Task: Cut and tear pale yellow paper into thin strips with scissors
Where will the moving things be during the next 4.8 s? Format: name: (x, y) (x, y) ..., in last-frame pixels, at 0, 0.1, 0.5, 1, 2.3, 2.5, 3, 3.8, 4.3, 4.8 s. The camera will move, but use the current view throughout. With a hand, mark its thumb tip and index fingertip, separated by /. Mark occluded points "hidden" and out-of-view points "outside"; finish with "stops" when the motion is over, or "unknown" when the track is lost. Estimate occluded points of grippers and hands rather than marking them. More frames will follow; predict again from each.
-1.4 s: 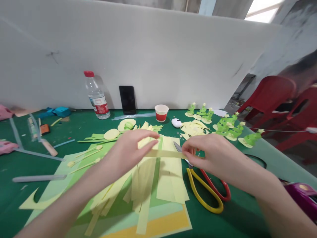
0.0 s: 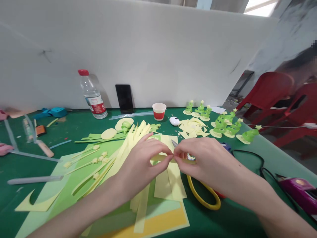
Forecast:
scissors with red and yellow handles: (199, 181) (199, 181) (199, 181) (199, 181) (199, 181) (199, 181) (199, 181) (196, 172) (213, 172) (218, 196)
pale yellow paper strip: (172, 157) (172, 157) (171, 157) (175, 138) (146, 133) (148, 147) (172, 130) (167, 154) (165, 150) (164, 148)
left hand: (170, 155)/(171, 161) (170, 155)/(170, 162) (164, 154)/(165, 161) (144, 134)/(144, 139) (132, 136)/(123, 150) (138, 145)/(128, 157) (145, 122)/(153, 123) (176, 164)/(170, 167) (172, 154)/(170, 163) (171, 153)/(168, 157)
right hand: (180, 155)/(179, 163) (180, 154)/(179, 162) (180, 152)/(180, 161) (203, 142)/(202, 150) (200, 139)/(205, 145) (184, 138)/(181, 135) (170, 132)/(171, 141) (201, 183)/(194, 160) (209, 169)/(205, 170) (230, 228)/(210, 221)

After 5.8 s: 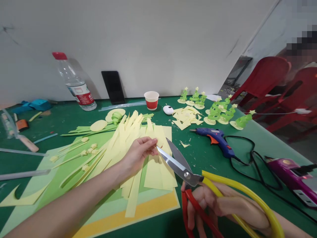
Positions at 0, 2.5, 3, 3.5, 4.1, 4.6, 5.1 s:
scissors with red and yellow handles: (204, 188) hidden hidden (208, 197) (204, 194) (204, 168) (194, 170)
pale yellow paper strip: (156, 138) (161, 143) (161, 142) (161, 148) (158, 141) (114, 119) (125, 134)
left hand: (159, 140)/(156, 146) (177, 163)/(180, 157) (170, 146)/(167, 157) (175, 159)/(178, 164) (170, 148)/(171, 152) (148, 124)/(146, 125) (152, 132)/(149, 136)

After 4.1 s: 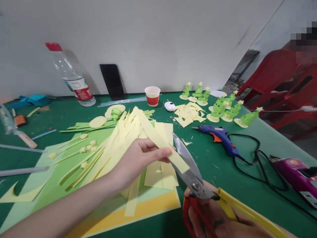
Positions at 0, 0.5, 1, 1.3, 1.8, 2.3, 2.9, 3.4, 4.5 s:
scissors with red and yellow handles: (208, 198) (207, 168) (199, 174) stops
pale yellow paper strip: (158, 139) (110, 116) (123, 132) (120, 132) (161, 139) (153, 167) (185, 165) (154, 170) (152, 152)
left hand: (171, 148)/(172, 151) (147, 122)/(146, 123) (153, 130)/(148, 135) (172, 167)/(169, 167) (163, 153)/(164, 142) (167, 143)/(168, 155) (202, 232)/(192, 220) (150, 139)/(137, 167) (140, 130)/(137, 153)
right hand: (208, 223)/(187, 203) (195, 163)/(199, 150) (183, 159)/(177, 150) (165, 118)/(170, 135) (159, 130)/(183, 144) (157, 140)/(165, 143) (177, 103)/(186, 115) (150, 129)/(169, 150) (152, 127)/(170, 147)

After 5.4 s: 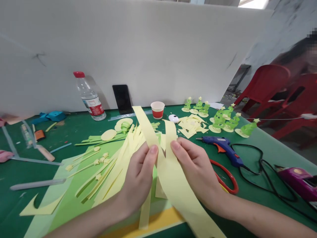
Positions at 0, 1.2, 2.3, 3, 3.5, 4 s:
pale yellow paper strip: (171, 172) (168, 163) (168, 167) (170, 169) (166, 162) (165, 155)
left hand: (158, 144)/(160, 161) (158, 144)/(155, 168) (162, 150)/(159, 171) (164, 149)/(162, 171) (159, 143)/(157, 163) (160, 148)/(156, 168)
right hand: (169, 141)/(179, 162) (165, 147)/(174, 161) (168, 143)/(170, 160) (167, 144)/(178, 163) stops

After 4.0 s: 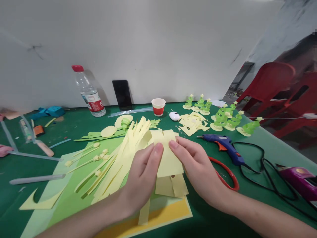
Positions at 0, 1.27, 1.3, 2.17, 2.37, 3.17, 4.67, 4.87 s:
pale yellow paper strip: (166, 152) (164, 143) (164, 141) (161, 135) (167, 139) (154, 173) (146, 160) (146, 160)
left hand: (161, 144)/(157, 165) (158, 136)/(154, 159) (158, 136)/(154, 160) (165, 140)/(165, 157) (170, 146)/(166, 164) unknown
right hand: (168, 142)/(177, 160) (165, 139)/(171, 155) (167, 137)/(172, 153) (162, 136)/(164, 145) (165, 137)/(168, 146) (159, 144)/(161, 144) (169, 151)/(162, 138) (167, 149)/(163, 132)

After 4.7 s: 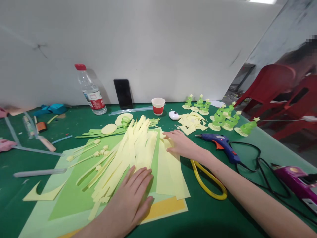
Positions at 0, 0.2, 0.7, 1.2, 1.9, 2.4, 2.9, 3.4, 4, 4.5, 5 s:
pale yellow paper strip: (173, 169) (173, 164) (154, 170) (174, 165) (166, 175) (164, 156) (162, 164) (155, 178) (155, 175) (158, 174) (159, 174)
left hand: (151, 198)/(155, 177) (151, 202)/(156, 178) (150, 145)/(154, 149) (165, 144)/(184, 163) (182, 165)/(191, 176) (169, 156)/(177, 159) (162, 151)/(162, 163) (160, 152)/(159, 168) (167, 157)/(170, 164) (166, 154)/(171, 160) (166, 152)/(170, 157)
right hand: (167, 149)/(161, 136) (165, 146)/(162, 130) (150, 169)/(153, 123) (173, 151)/(172, 157) (172, 153)/(165, 156) (175, 149)/(179, 155) (169, 156)/(171, 160) (166, 157)/(169, 162) (175, 161)/(184, 169) (171, 156)/(175, 164) (174, 155)/(170, 162)

